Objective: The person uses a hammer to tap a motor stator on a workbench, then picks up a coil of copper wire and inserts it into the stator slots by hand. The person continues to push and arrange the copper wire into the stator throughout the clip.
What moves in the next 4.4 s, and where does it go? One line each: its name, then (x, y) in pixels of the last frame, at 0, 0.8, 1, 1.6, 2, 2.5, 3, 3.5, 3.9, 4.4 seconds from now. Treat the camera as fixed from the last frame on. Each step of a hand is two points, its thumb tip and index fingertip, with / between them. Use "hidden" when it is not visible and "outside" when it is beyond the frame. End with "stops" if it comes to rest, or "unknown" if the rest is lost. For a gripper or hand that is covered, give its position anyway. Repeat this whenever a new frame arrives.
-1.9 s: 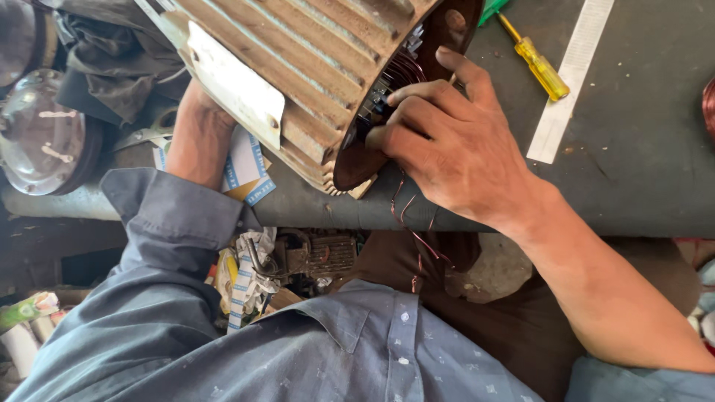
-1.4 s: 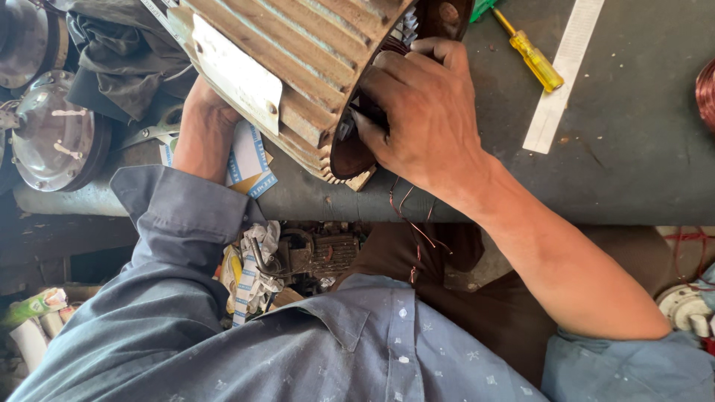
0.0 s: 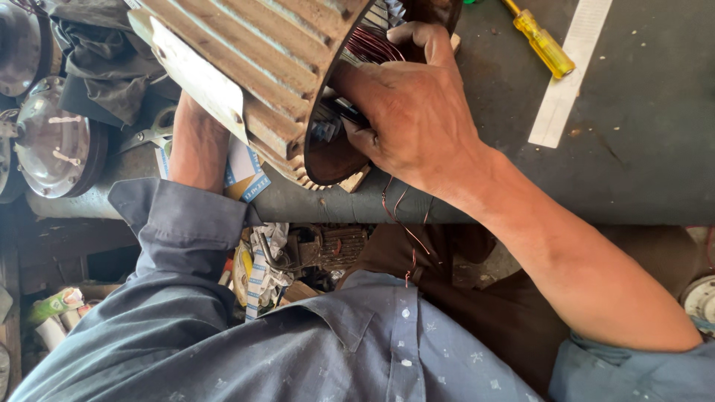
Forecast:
copper wire coil with loose ends: (371, 47) (369, 47) (369, 46) (370, 47) (368, 46) (366, 43) (370, 43) (373, 45) (385, 55) (393, 53)
right hand: (352, 125)/(333, 77) (360, 131)/(330, 79) (358, 130)/(331, 79) (342, 100)/(319, 89) (343, 110)/(316, 63) (338, 116)/(315, 61) (339, 103)/(318, 69) (326, 112)/(326, 72) (362, 132)/(351, 65) (360, 122)/(353, 72)

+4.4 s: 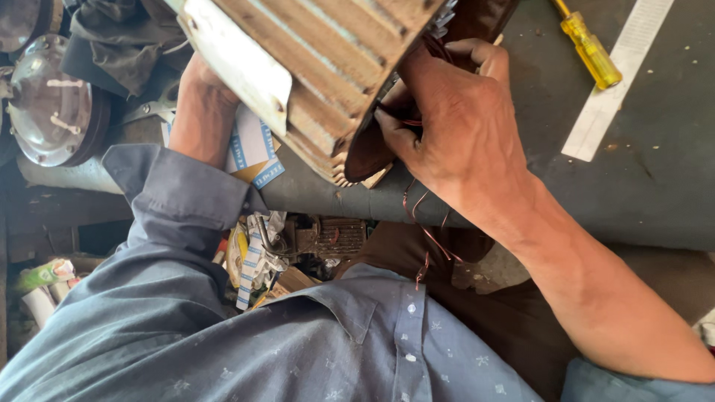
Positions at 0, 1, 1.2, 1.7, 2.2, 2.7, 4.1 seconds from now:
ribbed metal motor stator: hidden (331, 54) (325, 56) (309, 51) (292, 43) (284, 42) (291, 67)
copper wire coil with loose ends: (436, 49) (435, 54) (431, 56) (412, 38) (404, 29) (393, 24) (394, 30)
right hand: (389, 119)/(391, 65) (391, 117)/(386, 66) (391, 115)/(385, 69) (384, 108)/(364, 90) (381, 105)/(362, 94) (375, 100)/(347, 59) (379, 109)/(380, 87)

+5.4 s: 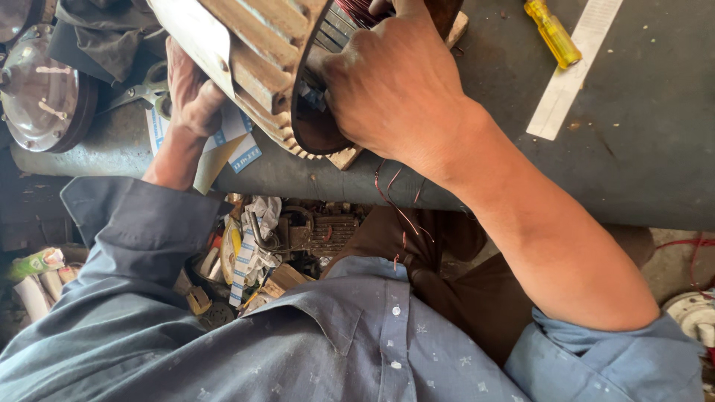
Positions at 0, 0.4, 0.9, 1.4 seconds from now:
ribbed metal motor stator: (266, 54) (281, 48) (293, 43) (302, 54)
copper wire coil with loose ends: (357, 11) (372, 13) (386, 22) (390, 18)
left hand: (219, 89)/(207, 25) (230, 81)/(208, 18) (233, 83)/(211, 15) (236, 87)/(212, 21)
right hand: (345, 86)/(349, 79) (357, 89)/(349, 85) (357, 116)/(355, 98) (362, 119)/(353, 99)

